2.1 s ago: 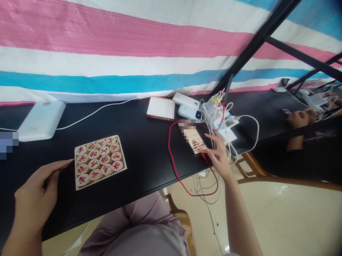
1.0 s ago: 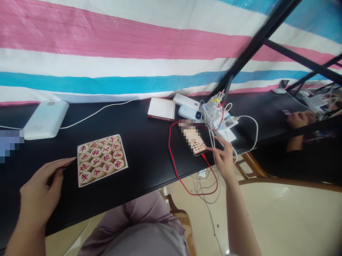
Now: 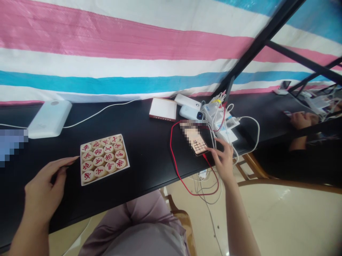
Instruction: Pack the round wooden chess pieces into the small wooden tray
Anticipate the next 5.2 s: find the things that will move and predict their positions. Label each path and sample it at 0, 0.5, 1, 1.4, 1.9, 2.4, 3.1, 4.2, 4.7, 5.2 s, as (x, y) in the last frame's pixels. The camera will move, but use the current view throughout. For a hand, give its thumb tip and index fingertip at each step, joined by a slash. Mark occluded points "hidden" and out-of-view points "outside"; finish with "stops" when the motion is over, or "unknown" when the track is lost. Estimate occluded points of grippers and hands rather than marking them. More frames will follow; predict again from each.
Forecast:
left hand: (66, 169)/(74, 159) (64, 169)/(75, 158) (64, 170)/(75, 159) (63, 170)/(75, 159) (63, 171)/(75, 159) (63, 170)/(76, 160) (64, 171)/(76, 160) (64, 172)/(78, 160) (68, 158)/(80, 149) (76, 159)/(86, 149)
right hand: (213, 150)/(205, 148) (210, 148)/(204, 145) (199, 139)/(197, 132) (200, 139)/(198, 132) (201, 140)/(198, 134) (211, 147)/(205, 145) (199, 150)/(187, 144) (110, 144)/(114, 142) stops

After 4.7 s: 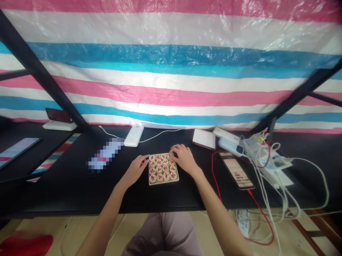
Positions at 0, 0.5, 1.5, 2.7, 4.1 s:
round wooden chess piece: (172, 156) (173, 155) (170, 158) (169, 148) (170, 147)
round wooden chess piece: (172, 162) (172, 162) (172, 162) (172, 162) (175, 149)
left hand: (148, 160)/(151, 156) (152, 162)/(153, 157) (150, 158)/(152, 153) (140, 154)/(143, 149) (141, 154)/(144, 148)
right hand: (171, 157)/(171, 156) (170, 158)/(171, 155) (170, 158)/(167, 156) (170, 146)/(170, 141) (172, 148)/(171, 145)

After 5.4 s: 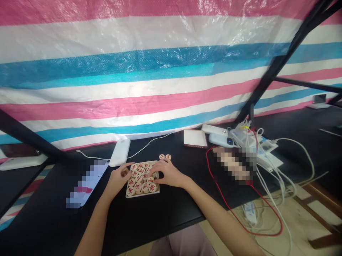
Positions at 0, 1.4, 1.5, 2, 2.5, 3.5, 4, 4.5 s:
round wooden chess piece: (152, 178) (173, 157) stops
round wooden chess piece: (152, 187) (152, 187) (152, 187) (154, 184) (181, 155) stops
right hand: (153, 184)/(150, 179) (166, 161)/(164, 156) (155, 181)/(153, 176) (153, 196)/(152, 186) (178, 157)/(178, 155) (240, 166)/(235, 164) (239, 166)/(234, 161) (219, 163)/(215, 157)

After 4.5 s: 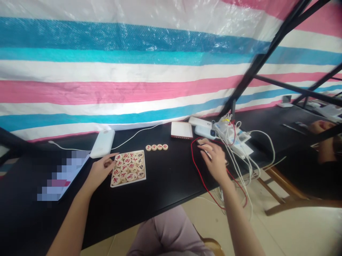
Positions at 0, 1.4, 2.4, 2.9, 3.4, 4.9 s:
round wooden chess piece: hidden hidden (131, 169) (144, 159) (156, 154) (153, 151)
right hand: (202, 152)/(198, 147) (144, 156)/(145, 154) (133, 172)/(129, 173) (144, 162)/(143, 158) (156, 158)/(157, 158) (156, 160)/(155, 159)

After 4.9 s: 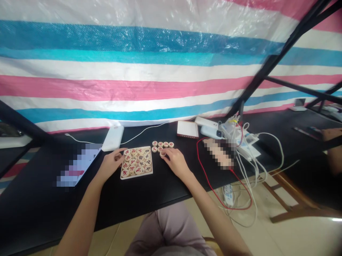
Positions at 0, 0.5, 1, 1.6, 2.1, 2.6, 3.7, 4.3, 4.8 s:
round wooden chess piece: hidden hidden hidden hidden hidden (147, 164) (168, 147) stops
round wooden chess piece: (132, 171) (132, 171) (132, 171) (132, 171) (132, 171) (132, 171) (132, 171) (134, 170) (143, 162)
right hand: (163, 156)/(162, 155) (166, 155)/(163, 152) (226, 160)/(239, 151) (219, 166)/(228, 157) (175, 162)/(170, 155) (149, 162)/(145, 164) (169, 151)/(167, 150) (141, 169)/(138, 170) (151, 162)/(147, 161)

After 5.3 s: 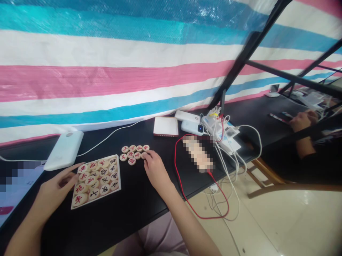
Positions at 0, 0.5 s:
right hand: (147, 161)/(142, 157) (92, 198)/(85, 191)

